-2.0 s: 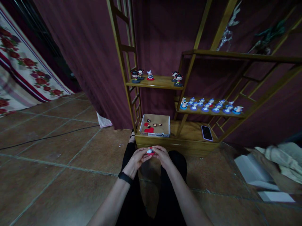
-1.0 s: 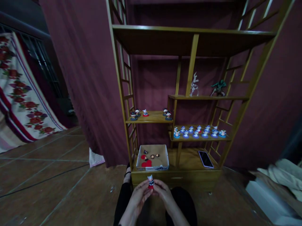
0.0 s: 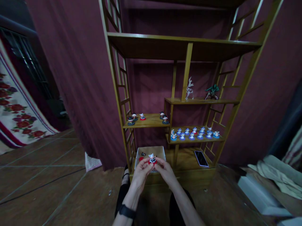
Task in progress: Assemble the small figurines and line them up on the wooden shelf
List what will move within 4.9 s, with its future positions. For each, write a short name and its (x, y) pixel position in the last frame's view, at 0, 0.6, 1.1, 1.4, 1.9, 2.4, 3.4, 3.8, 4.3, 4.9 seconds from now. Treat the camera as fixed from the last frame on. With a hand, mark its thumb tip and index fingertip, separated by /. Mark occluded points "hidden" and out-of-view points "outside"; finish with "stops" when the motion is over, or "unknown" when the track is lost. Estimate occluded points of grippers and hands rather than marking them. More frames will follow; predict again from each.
white cat figurine on red base: (152, 159) (152, 150) (152, 150) (149, 152) (146, 155) (148, 157) (150, 163) (149, 163) (149, 158) (147, 157)
left hand: (154, 165)/(151, 159) (154, 156)/(151, 150) (154, 156)/(151, 150) (150, 155)/(149, 151) (146, 157)/(146, 153) (145, 157)/(146, 153) (150, 161)/(150, 161) (149, 161)/(149, 161) (146, 159)/(147, 159) (146, 159)/(146, 157)
right hand: (155, 166)/(153, 160) (156, 153)/(154, 149) (154, 152)/(153, 150) (150, 154)/(151, 152) (150, 156)/(149, 153) (152, 158)/(151, 153) (152, 160)/(151, 158) (153, 159)/(151, 158) (151, 161)/(150, 157) (150, 159)/(149, 159)

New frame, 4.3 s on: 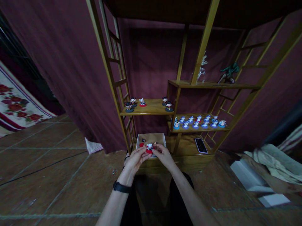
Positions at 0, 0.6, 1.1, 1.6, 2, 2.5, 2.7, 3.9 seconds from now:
white cat figurine on red base: (150, 148) (148, 147) (147, 146) (146, 147) (146, 147) (146, 147) (146, 147) (144, 143)
left hand: (147, 149)/(148, 148) (147, 149)/(147, 146) (145, 149)/(146, 145) (148, 150)/(146, 146) (148, 150)/(146, 146) (148, 151)/(147, 146) (147, 150)/(146, 145) (143, 145)/(141, 140)
right hand: (152, 151)/(151, 147) (151, 149)/(150, 148) (150, 148)/(149, 147) (149, 149)/(148, 147) (148, 149)/(149, 148) (148, 149)/(150, 147) (149, 149)/(149, 147) (145, 146)/(144, 143)

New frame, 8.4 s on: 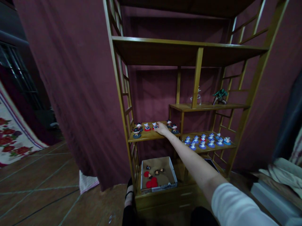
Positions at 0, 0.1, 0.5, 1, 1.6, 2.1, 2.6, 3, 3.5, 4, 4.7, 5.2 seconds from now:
round red base: (146, 174) (146, 174) (146, 174) (146, 174) (146, 174) (149, 173) (153, 172) (150, 186) (143, 221) (145, 199) (158, 196) (160, 201)
small black-haired figurine: (150, 176) (150, 176) (150, 176) (150, 176) (150, 176) (150, 176) (150, 176) (150, 176) (151, 175) (152, 172) (165, 191) (165, 194)
left hand: (132, 198)/(136, 192) (134, 194)/(137, 188) (138, 180)/(140, 176) (146, 213)/(145, 213) unknown
right hand: (155, 130)/(156, 124) (155, 130)/(156, 124) (162, 152)/(158, 141) (170, 196)/(165, 191) (169, 168)/(167, 168) (171, 167)/(168, 166) (168, 169)/(165, 168) (159, 172)/(157, 173) (152, 177)/(149, 178) (152, 169)/(151, 168) (165, 195)/(165, 190) (165, 199)/(164, 192)

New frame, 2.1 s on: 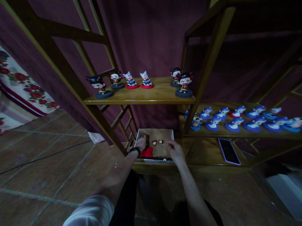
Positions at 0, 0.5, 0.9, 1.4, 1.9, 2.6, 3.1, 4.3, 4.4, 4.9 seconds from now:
round red base: (144, 143) (147, 143) (140, 158) (129, 186) (131, 170) (141, 179) (140, 188) stops
small black-haired figurine: (146, 145) (146, 145) (146, 145) (144, 146) (143, 146) (152, 174) (151, 179) (152, 176) (151, 177) (144, 183)
left hand: (146, 144)/(147, 137) (145, 144)/(145, 143) (138, 159)/(137, 157) (126, 186)/(124, 184) (126, 174)/(126, 170) (135, 188)/(136, 188) (132, 199)/(135, 198) (138, 200)/(140, 194) (139, 201)/(139, 196) (137, 198)/(136, 196)
right hand: (168, 146)/(165, 143) (163, 146)/(161, 145) (153, 147)/(151, 147) (146, 148)/(142, 148) (139, 144)/(141, 143) (145, 187)/(149, 178) (144, 194)/(147, 181) (146, 189)/(147, 177) (145, 191)/(146, 178) (139, 200)/(139, 183)

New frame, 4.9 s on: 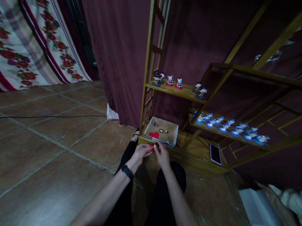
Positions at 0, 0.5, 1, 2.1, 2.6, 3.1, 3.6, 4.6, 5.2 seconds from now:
round red base: (152, 147) (153, 150) (157, 150) (153, 153) (154, 154) (154, 154) (154, 154) (155, 151) (155, 149)
small black-haired figurine: (156, 145) (154, 146) (157, 156) (154, 148) (155, 150) (155, 149) (155, 148) (154, 149) (154, 152)
left hand: (154, 147)/(153, 147) (154, 149)/(152, 147) (156, 153)/(155, 149) (153, 150)/(152, 150) stops
right hand: (156, 148)/(156, 140) (155, 150)/(155, 144) (158, 153)/(159, 145) (154, 152)/(153, 146) (155, 153)/(153, 149) (156, 153)/(154, 149) (156, 153)/(154, 148) (155, 153)/(155, 145) (155, 154)/(157, 145)

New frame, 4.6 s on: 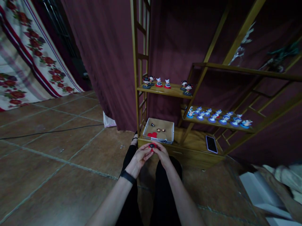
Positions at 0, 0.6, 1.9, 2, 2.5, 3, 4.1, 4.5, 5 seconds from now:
round red base: (153, 148) (153, 145) (153, 145) (154, 145) (155, 142) stops
small black-haired figurine: (152, 146) (152, 148) (154, 141) (154, 140) (156, 138) (157, 141) (152, 144) (155, 146) (156, 146)
left hand: (151, 149)/(150, 145) (151, 148)/(150, 144) (153, 144)/(152, 142) (153, 144)/(152, 141) (154, 143)/(154, 140) (157, 145)/(154, 140) (154, 147)/(153, 141) (154, 145)/(152, 140) (155, 144)/(154, 139)
right hand: (154, 149)/(153, 142) (154, 150)/(154, 142) (154, 144)/(156, 145) (155, 142)/(156, 142) (158, 143)/(157, 139) stops

